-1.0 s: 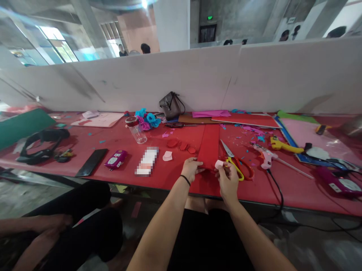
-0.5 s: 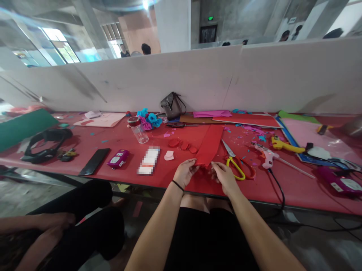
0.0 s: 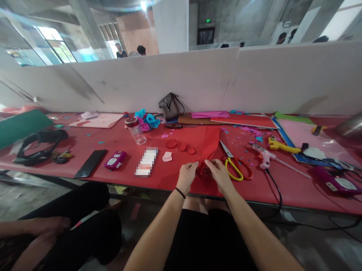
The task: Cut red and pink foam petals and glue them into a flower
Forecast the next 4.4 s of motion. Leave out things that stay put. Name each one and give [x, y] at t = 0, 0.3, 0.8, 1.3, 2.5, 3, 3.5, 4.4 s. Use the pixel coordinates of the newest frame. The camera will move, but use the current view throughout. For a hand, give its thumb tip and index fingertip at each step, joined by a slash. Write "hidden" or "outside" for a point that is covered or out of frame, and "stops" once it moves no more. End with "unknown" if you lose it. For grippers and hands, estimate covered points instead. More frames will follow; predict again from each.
long red folded sheet: [210, 148] [204, 151] [204, 152] [205, 152] [198, 150] [195, 149] [203, 147] [204, 148]
stack of red and pink petal pieces: hidden hidden hidden hidden hidden [204, 159] [218, 155] [201, 166]
right hand: [206, 163]/[208, 165] [213, 169]/[216, 171] [217, 174]/[217, 166] [217, 175]/[214, 172] [202, 167]/[203, 161] [204, 161]/[208, 160] [219, 158]/[226, 159] [204, 165]/[208, 167]

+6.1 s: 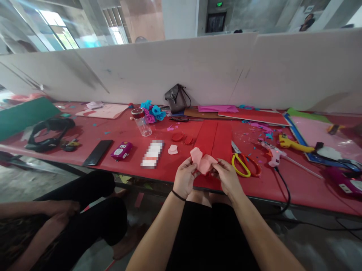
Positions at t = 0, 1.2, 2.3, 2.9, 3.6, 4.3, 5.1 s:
long red folded sheet: [213, 142] [213, 142] [213, 142] [213, 142] [214, 147] [212, 145] [210, 127]
small pink petal template: hidden [211, 158] hidden hidden hidden [220, 166] [225, 162]
stack of red and pink petal pieces: [203, 161] [202, 159] [166, 139] [169, 136] stops
left hand: [198, 164]/[196, 159] [197, 163]/[195, 157] [170, 143]/[167, 135] [195, 155]/[198, 150] [197, 169]/[195, 161] [204, 176]/[198, 161] [194, 133]/[193, 127]
right hand: [211, 165]/[213, 164] [210, 163]/[210, 164] [215, 173]/[215, 167] [216, 174]/[211, 172] [221, 179]/[222, 174] [196, 168]/[194, 159] [219, 166]/[217, 163]

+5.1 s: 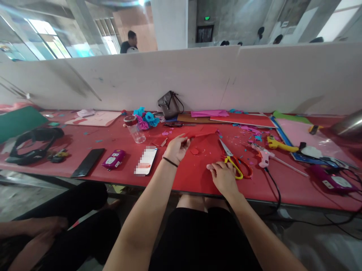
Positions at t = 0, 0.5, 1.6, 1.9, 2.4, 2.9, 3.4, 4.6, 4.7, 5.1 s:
long red folded sheet: [201, 132] [206, 152] [204, 157] stops
small pink petal template: [219, 165] [222, 162] [204, 171] [203, 171] [187, 177] stops
yellow and red handled scissors: [233, 160] [233, 160] [233, 160] [233, 160] [233, 160] [233, 160] [233, 160] [233, 161] [233, 161] [238, 174]
left hand: [187, 138]/[186, 133] [200, 170]/[199, 163] [190, 179]/[190, 175] [183, 179]/[184, 171] [187, 199]/[190, 184] [188, 197]/[188, 181] [187, 196]/[185, 181] [193, 190]/[190, 179] stops
right hand: [213, 169]/[211, 167] [220, 165]/[220, 167] [206, 173]/[206, 173] [203, 171]/[202, 172] [186, 175]/[187, 176] [185, 174]/[186, 175] [184, 173]/[185, 175] [237, 169]/[236, 162] [237, 168]/[236, 162] unknown

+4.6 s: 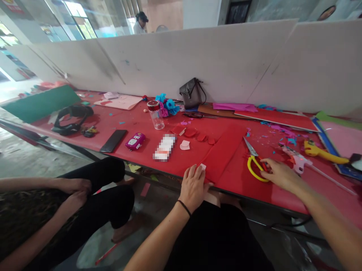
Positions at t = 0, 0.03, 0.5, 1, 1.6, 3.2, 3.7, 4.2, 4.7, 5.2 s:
long red folded sheet: [223, 153] [223, 153] [223, 153] [223, 153] [228, 151] [228, 149] [227, 149] [226, 148] [226, 149] [250, 140]
yellow and red handled scissors: [256, 161] [256, 161] [261, 176] [272, 203] [258, 190] hidden hidden [243, 178] [240, 178] [267, 179]
left hand: [209, 183]/[206, 172] [209, 182]/[206, 172] [208, 181]/[207, 172] [208, 181]/[206, 173] [207, 178]/[208, 175] [205, 177]/[209, 170] [205, 177]/[209, 170] [205, 176]/[209, 170] [204, 177]/[210, 171] [201, 180]/[206, 177]

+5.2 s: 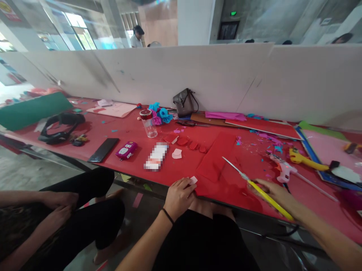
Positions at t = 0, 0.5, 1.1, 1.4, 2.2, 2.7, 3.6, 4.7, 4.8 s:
small pink petal template: [193, 180] [195, 179] [197, 172] [198, 172] [200, 170] [202, 174] [204, 174] [189, 168] [189, 167]
yellow and red handled scissors: [256, 187] [261, 190] [246, 175] [245, 170] [250, 178] [250, 178] [250, 178] [253, 171] [256, 182]
short red strip: [198, 189] [200, 188] [203, 179] [205, 178] [209, 170] [212, 175] [215, 175] [196, 168] [196, 167]
left hand: [192, 190]/[197, 187] [192, 189]/[199, 185] [192, 175]/[196, 168] [196, 172]/[195, 170] [203, 171]/[198, 168] [205, 173]/[201, 173] [209, 177]/[206, 178] [193, 169]/[190, 170] [193, 168]/[190, 170]
right hand: [246, 187]/[245, 187] [255, 189]/[257, 192] [246, 175]/[248, 168] [233, 178]/[231, 169] [212, 170]/[214, 166] unknown

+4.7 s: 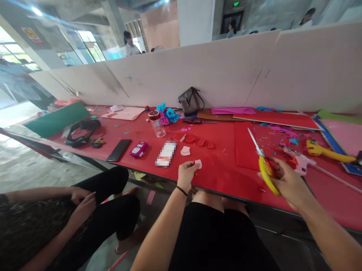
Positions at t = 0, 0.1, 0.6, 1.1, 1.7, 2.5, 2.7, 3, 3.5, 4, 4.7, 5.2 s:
small pink petal template: [198, 163] [198, 163] [199, 162] [202, 166] [203, 166] [205, 171] [205, 176] [212, 192] [197, 166] [197, 167] [198, 168] [200, 170]
yellow and red handled scissors: [264, 163] [267, 174] [222, 204] [223, 201] [223, 198] [228, 175] [228, 174] [220, 175] [219, 206] [218, 207] [218, 207] [224, 206]
short red strip: [204, 163] [204, 163] [206, 162] [213, 164] [213, 163] hidden hidden hidden [213, 167] stops
left hand: [202, 164]/[199, 165] [201, 163]/[199, 165] [200, 162]/[196, 163] [203, 168]/[201, 167] [204, 168]/[203, 165] [208, 172]/[206, 175] [209, 176]/[205, 178] [210, 192]/[209, 191] [197, 169]/[195, 169] [198, 168]/[193, 173] [198, 168]/[193, 172] [201, 171]/[194, 175]
right hand: [261, 174]/[262, 163] [258, 180]/[257, 171] [220, 209]/[213, 204] unknown

